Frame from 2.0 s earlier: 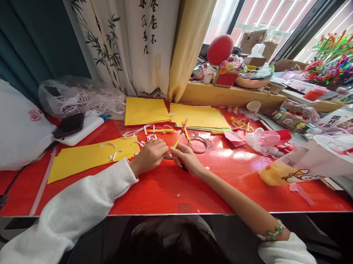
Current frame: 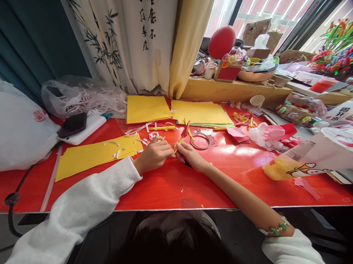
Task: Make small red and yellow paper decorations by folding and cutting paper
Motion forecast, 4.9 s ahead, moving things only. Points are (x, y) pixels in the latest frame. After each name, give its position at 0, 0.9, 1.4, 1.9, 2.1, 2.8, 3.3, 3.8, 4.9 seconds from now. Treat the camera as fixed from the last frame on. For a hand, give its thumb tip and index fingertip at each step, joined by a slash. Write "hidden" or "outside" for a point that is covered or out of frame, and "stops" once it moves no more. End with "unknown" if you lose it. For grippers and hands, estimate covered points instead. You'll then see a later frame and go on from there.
red and yellow paper decoration: (183, 139) (186, 136) (184, 137) (183, 136) (184, 136) (190, 135) (188, 144) (190, 146) (184, 132)
left hand: (174, 153)/(170, 157) (174, 143)/(177, 141) (171, 139)/(172, 146) (174, 142)/(173, 139) (172, 139)/(171, 138) (172, 142)/(169, 131) (173, 148)/(172, 150) (173, 152)/(170, 158) (172, 141)/(170, 133)
right hand: (176, 143)/(175, 151) (178, 140)/(177, 148) (179, 140)/(177, 149) (177, 142)/(174, 151) (178, 141)/(175, 148) (181, 138)/(180, 139) (174, 149)/(171, 149) (178, 152)/(176, 158) (179, 140)/(177, 146)

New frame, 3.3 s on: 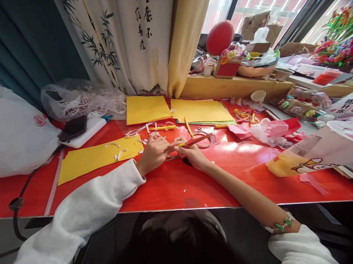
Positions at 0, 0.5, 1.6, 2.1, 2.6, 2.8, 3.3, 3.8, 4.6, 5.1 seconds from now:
red and yellow paper decoration: (189, 143) (191, 145) (185, 131) (182, 131) (181, 131) (178, 132) (175, 134) (179, 131) (174, 135) (168, 152)
black-handled scissors: (181, 158) (181, 158) (181, 158) (181, 158) (181, 158) (181, 158) (181, 158) (181, 158) (181, 158) (174, 166)
left hand: (174, 148)/(173, 150) (174, 152)/(171, 157) (173, 141)/(170, 132) (174, 142)/(174, 138) (176, 150)/(177, 139) (178, 156)/(178, 141) (178, 156)/(176, 151) (176, 150)/(177, 142) (175, 151)/(176, 147) (173, 142)/(172, 145)
right hand: (175, 149)/(172, 149) (179, 152)/(177, 158) (179, 139)/(178, 145) (181, 138)/(178, 145) (180, 138)/(178, 143) (179, 139)/(177, 146) (177, 141)/(172, 147) (180, 139)/(177, 145) (176, 142)/(170, 146) (163, 158)/(165, 162)

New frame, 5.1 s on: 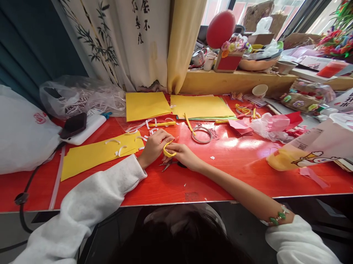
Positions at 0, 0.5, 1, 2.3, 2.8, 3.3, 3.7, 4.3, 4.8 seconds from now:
red and yellow paper decoration: (168, 148) (175, 144) (163, 121) (174, 141) (172, 131) (181, 132) (171, 126) (172, 125) (175, 125)
left hand: (173, 138)/(173, 141) (176, 143)/(180, 137) (171, 134)/(164, 129) (171, 140)/(173, 143) (174, 139)/(172, 139) (177, 142)/(180, 135) (174, 133)/(177, 132) (173, 134)/(177, 130) (174, 135)/(180, 135)
right hand: (163, 153)/(165, 158) (178, 145)/(173, 144) (180, 134)/(175, 136) (173, 145)/(171, 148) (178, 142)/(181, 135) (177, 145)/(180, 141) (179, 137)/(178, 135) (177, 141)/(171, 136) (179, 140)/(172, 138)

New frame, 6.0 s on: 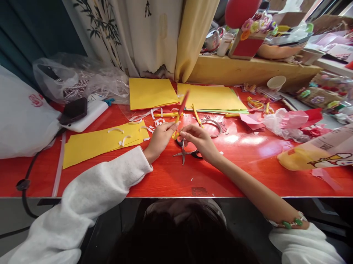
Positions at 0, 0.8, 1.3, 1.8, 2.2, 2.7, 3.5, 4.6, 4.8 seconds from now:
red and yellow paper decoration: (180, 113) (180, 113) (183, 112) (187, 116) (185, 120) (184, 125) (181, 120) stops
left hand: (181, 123)/(183, 130) (180, 126)/(182, 125) (181, 125)/(186, 125) (184, 132)/(186, 126) (183, 133)/(181, 137) (182, 135)/(180, 141) (183, 129)/(181, 136) (181, 128)/(179, 136) (180, 128)/(179, 136)
right hand: (180, 133)/(183, 136) (180, 140)/(176, 133) (187, 131)/(183, 126) (184, 131)/(180, 130) (185, 133)/(187, 129) (183, 131)/(185, 132) (185, 132)/(184, 129) (186, 132)/(184, 131) (188, 134)/(183, 133)

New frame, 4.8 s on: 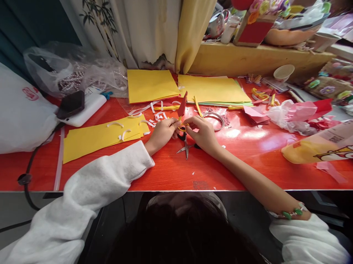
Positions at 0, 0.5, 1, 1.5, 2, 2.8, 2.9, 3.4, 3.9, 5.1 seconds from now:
red and yellow paper decoration: (181, 114) (178, 114) (180, 112) (186, 113) (186, 113) (175, 106) (175, 106) (183, 104) (184, 106) (176, 112)
left hand: (181, 121)/(180, 129) (178, 121)/(178, 129) (181, 122)/(179, 127) (185, 123)/(183, 123) (180, 117)/(180, 124) (178, 117)/(181, 119) (179, 117)/(181, 121) (181, 118)/(184, 124) (182, 123)/(188, 118) (187, 123)/(185, 126)
right hand: (189, 127)/(184, 127) (186, 126)/(180, 129) (187, 126)/(180, 126) (186, 118)/(188, 120) (182, 125)/(180, 127) (181, 129)/(181, 122) (181, 131)/(179, 123) (185, 128)/(178, 120) (186, 124)/(180, 122) (187, 121)/(193, 123)

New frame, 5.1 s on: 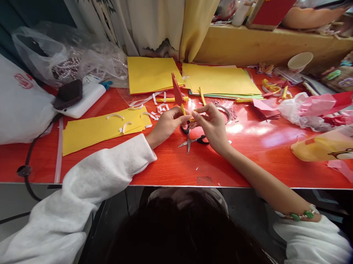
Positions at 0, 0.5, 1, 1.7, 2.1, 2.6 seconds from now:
red and yellow paper decoration: (180, 103) (181, 103) (184, 102) (186, 100) (183, 104) (184, 119)
left hand: (192, 115)/(190, 118) (192, 119)/(186, 122) (190, 119)/(191, 121) (190, 120)/(192, 118) (192, 122)/(189, 119) (199, 136)/(198, 124)
right hand: (193, 113)/(199, 116) (190, 117)/(187, 115) (191, 118)/(184, 112) (190, 119)/(186, 106) (191, 118)/(184, 114) (192, 127)/(192, 131)

